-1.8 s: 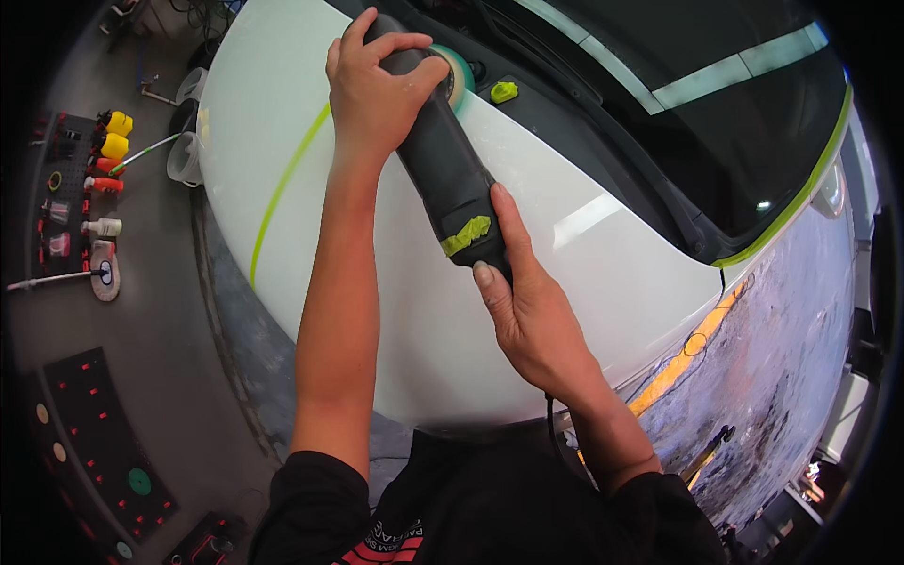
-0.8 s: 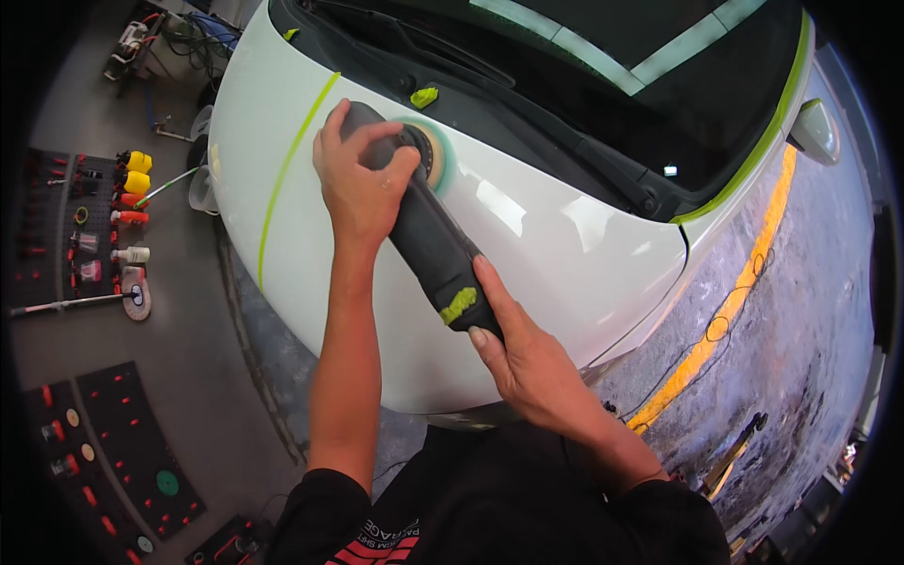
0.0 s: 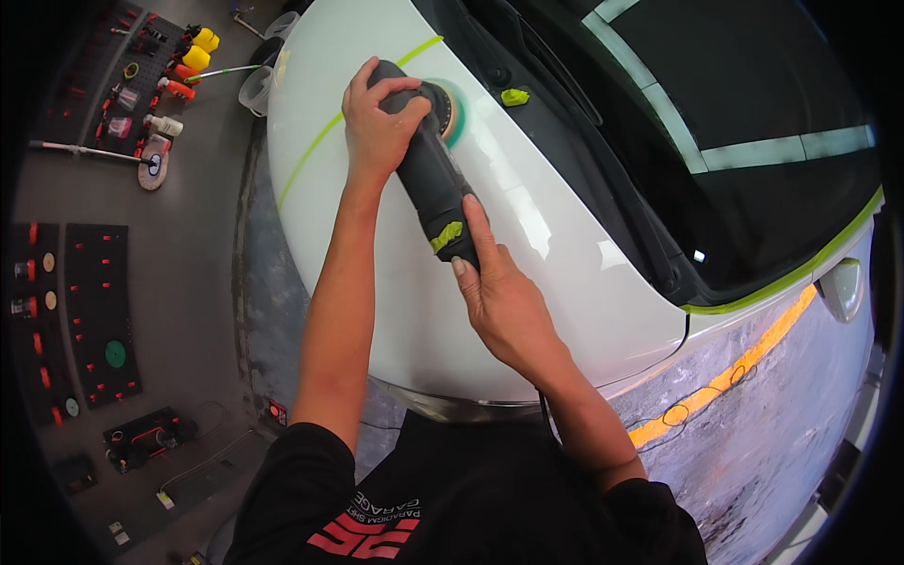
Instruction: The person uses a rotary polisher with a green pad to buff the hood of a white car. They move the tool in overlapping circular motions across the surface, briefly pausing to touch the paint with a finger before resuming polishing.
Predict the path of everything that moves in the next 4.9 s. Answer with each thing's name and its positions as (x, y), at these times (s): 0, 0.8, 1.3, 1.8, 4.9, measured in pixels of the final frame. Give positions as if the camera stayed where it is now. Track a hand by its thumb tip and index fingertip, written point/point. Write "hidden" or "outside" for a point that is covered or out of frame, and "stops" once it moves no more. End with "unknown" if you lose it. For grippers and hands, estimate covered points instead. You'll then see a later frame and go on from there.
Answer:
black electric polisher with green pad: (424, 162) (416, 179) (316, 247) (284, 279) (450, 138)
left hand: (418, 105)/(412, 84) (422, 125)/(417, 100) (313, 204)/(309, 185) (274, 251)/(273, 238) (474, 192)/(453, 173)
right hand: (457, 267)/(475, 201) (459, 284)/(475, 217) (357, 319)/(349, 264) (315, 339)/(303, 297) (477, 259)/(525, 205)

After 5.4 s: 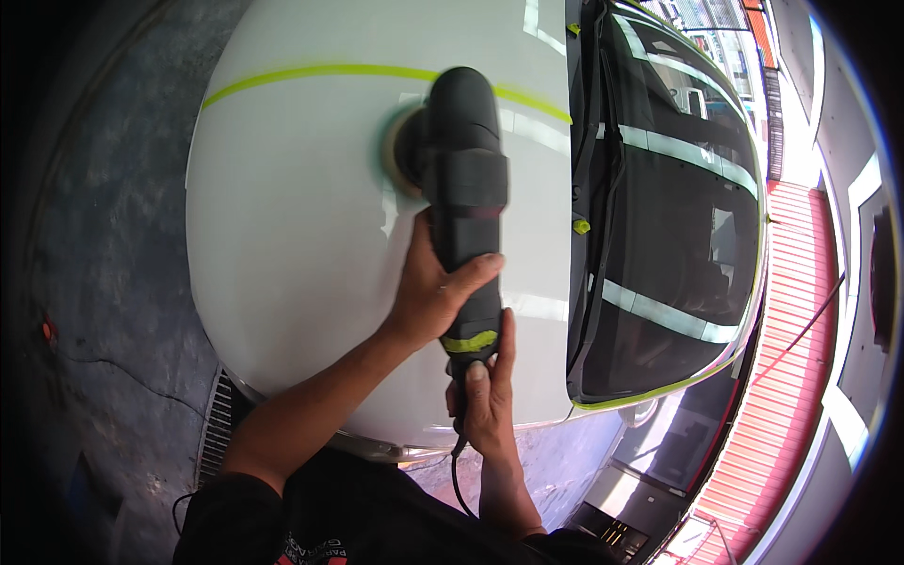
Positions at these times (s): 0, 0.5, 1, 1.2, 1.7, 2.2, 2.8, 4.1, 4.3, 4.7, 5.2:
black electric polisher with green pad: (465, 205) (520, 188) (573, 204) (546, 198) (553, 207) (423, 171) (492, 165) (518, 281) (556, 309) (403, 300) (434, 328)
left hand: (499, 257)/(469, 216) (547, 227)/(516, 189) (592, 246)/(555, 204) (571, 242)/(535, 199) (577, 250)/(543, 209) (475, 217)/(450, 185) (526, 212)/(503, 186) (546, 337)/(517, 292) (578, 361)/(552, 311) (433, 363)/(413, 314) (467, 388)/(444, 339)
right hand: (477, 362)/(512, 315) (515, 328)/(547, 291) (565, 333)/(587, 303) (542, 337)/(568, 303) (549, 347)/(573, 318) (465, 342)/(493, 285) (500, 330)/(530, 282) (498, 418)/(526, 376) (532, 425)/(554, 393) (415, 441)/(449, 395) (445, 454)/(473, 412)

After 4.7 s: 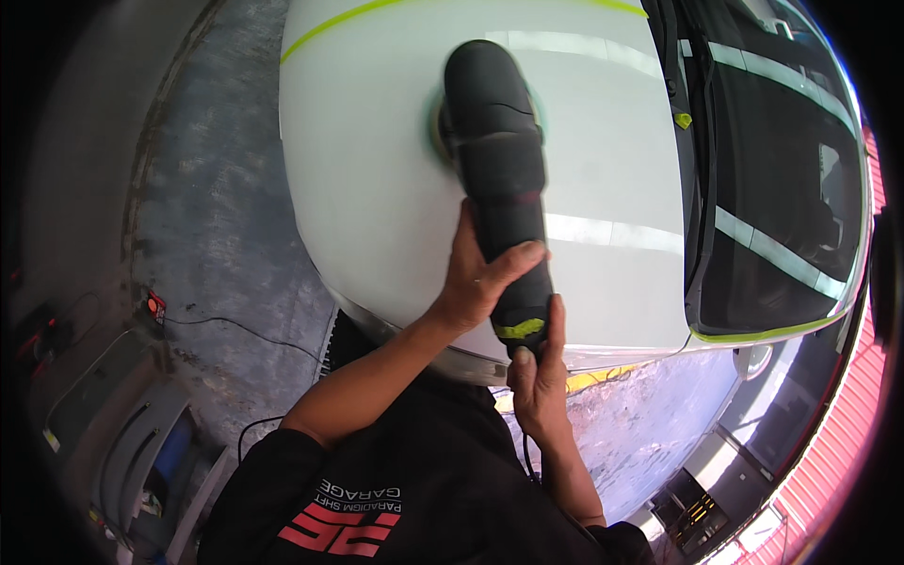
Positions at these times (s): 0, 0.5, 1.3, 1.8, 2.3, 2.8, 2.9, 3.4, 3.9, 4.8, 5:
black electric polisher with green pad: (503, 188) (540, 219) (554, 264) (510, 294) (641, 312) (529, 315) (496, 312) (339, 297) (304, 282) (276, 176) (312, 252)
left hand: (536, 246)/(515, 203) (576, 280)/(550, 231) (576, 329)/(555, 272) (543, 356)/(530, 308) (648, 373)/(630, 316) (545, 383)/(527, 324) (516, 381)/(500, 319) (356, 345)/(368, 314) (316, 323)/(315, 297) (264, 223)/(251, 138) (291, 275)/(301, 258)
right hand: (521, 350)/(558, 297) (552, 369)/(585, 322) (540, 395)/(579, 356) (523, 417)/(558, 376) (606, 418)/(637, 387) (523, 426)/(559, 390) (503, 424)/(537, 387) (376, 404)/(389, 366) (311, 378)/(324, 354) (235, 267)/(281, 264) (247, 309)/(296, 319)

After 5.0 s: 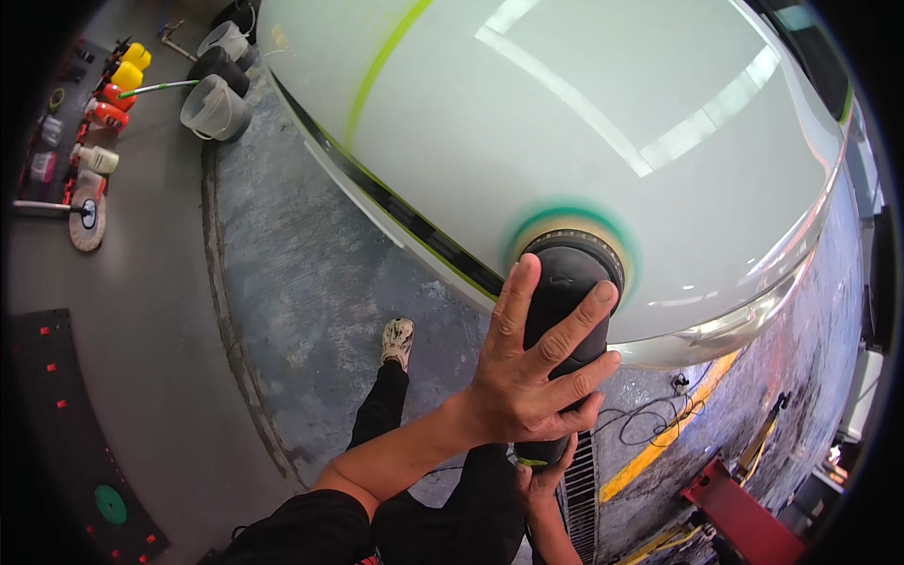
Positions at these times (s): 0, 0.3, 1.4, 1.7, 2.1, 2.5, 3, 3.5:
black electric polisher with green pad: (562, 346) (469, 287) (643, 316) (553, 234) (406, 116) (563, 184) (720, 298) (588, 124)
left hand: (588, 387)/(605, 354) (488, 320)/(491, 286) (686, 348)/(695, 330) (595, 241)/(610, 213) (432, 84)/(448, 54) (618, 168)/(639, 143) (767, 320)/(770, 299) (655, 102)/(663, 89)
right hand: (503, 464)/(572, 431) (467, 424)/(527, 387) (554, 458)/(618, 429) (487, 414)/(564, 385) (382, 323)/(456, 268) (465, 372)/(552, 342) (621, 420)/(661, 403) (465, 285)/(553, 284)

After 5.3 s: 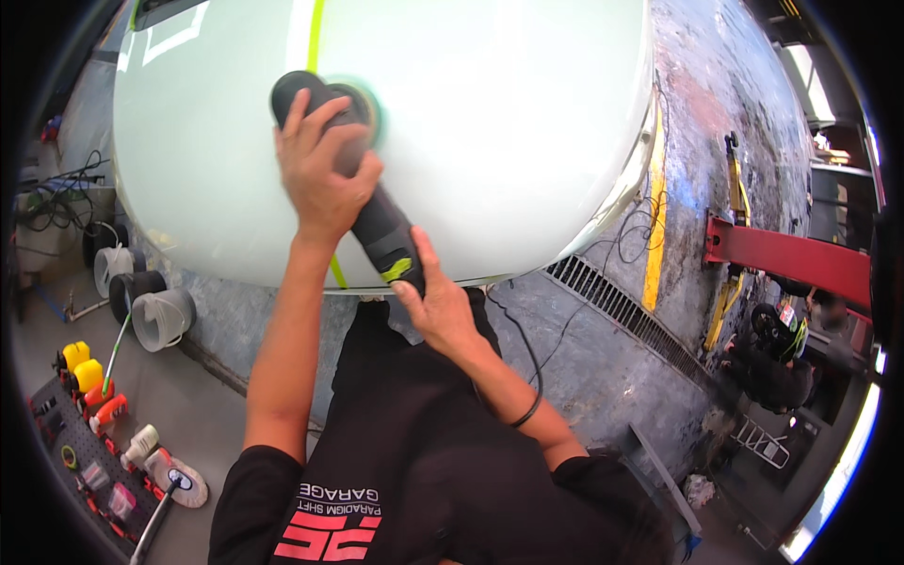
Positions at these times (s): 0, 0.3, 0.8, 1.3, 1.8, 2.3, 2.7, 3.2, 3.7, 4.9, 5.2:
black electric polisher with green pad: (353, 181) (451, 165) (548, 179) (438, 183) (542, 164) (462, 135) (608, 109) (403, 37) (583, 11) (499, 22) (634, 36)
left hand: (365, 151)/(366, 134) (483, 150)/(485, 123) (566, 223)/(539, 197) (488, 229)/(480, 212) (558, 210)/(534, 184) (512, 169)/(500, 159) (629, 144)/(594, 127) (445, 51)/(451, 61) (626, 27)/(594, 23) (562, 29)/(542, 30) (663, 53)/(621, 39)
right hand: (399, 284)/(428, 226) (468, 285)/(503, 238) (527, 300)/(562, 265) (466, 321)/(506, 266) (520, 290)/(559, 255) (494, 267)/(530, 217) (594, 210)/(615, 195) (465, 168)/(482, 119) (624, 101)/(637, 90) (564, 133)/(584, 99) (660, 107)/(666, 118)

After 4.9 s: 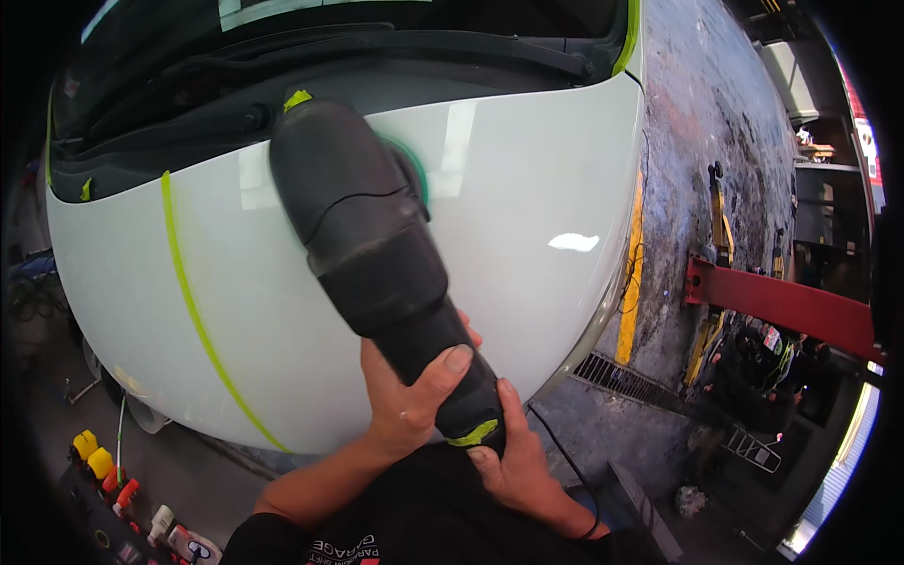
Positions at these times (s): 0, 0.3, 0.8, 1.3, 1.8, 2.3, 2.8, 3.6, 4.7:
black electric polisher with green pad: (384, 275) (606, 228) (518, 245) (400, 277) (307, 293) (232, 352) (402, 299) (564, 284) (510, 297)
left hand: (461, 351)/(444, 303) (639, 292)/(584, 237) (564, 327)/(512, 270) (434, 369)/(400, 300) (332, 371)/(321, 309) (275, 397)/(287, 352) (466, 368)/(458, 325) (597, 351)/(555, 295) (551, 372)/(508, 314)
right hand: (461, 449)/(502, 376) (599, 395)/(622, 340) (523, 424)/(563, 361) (436, 446)/(486, 387) (380, 455)/(422, 388) (343, 467)/(346, 410) (448, 453)/(493, 391) (548, 428)/(580, 374) (505, 443)/(544, 387)

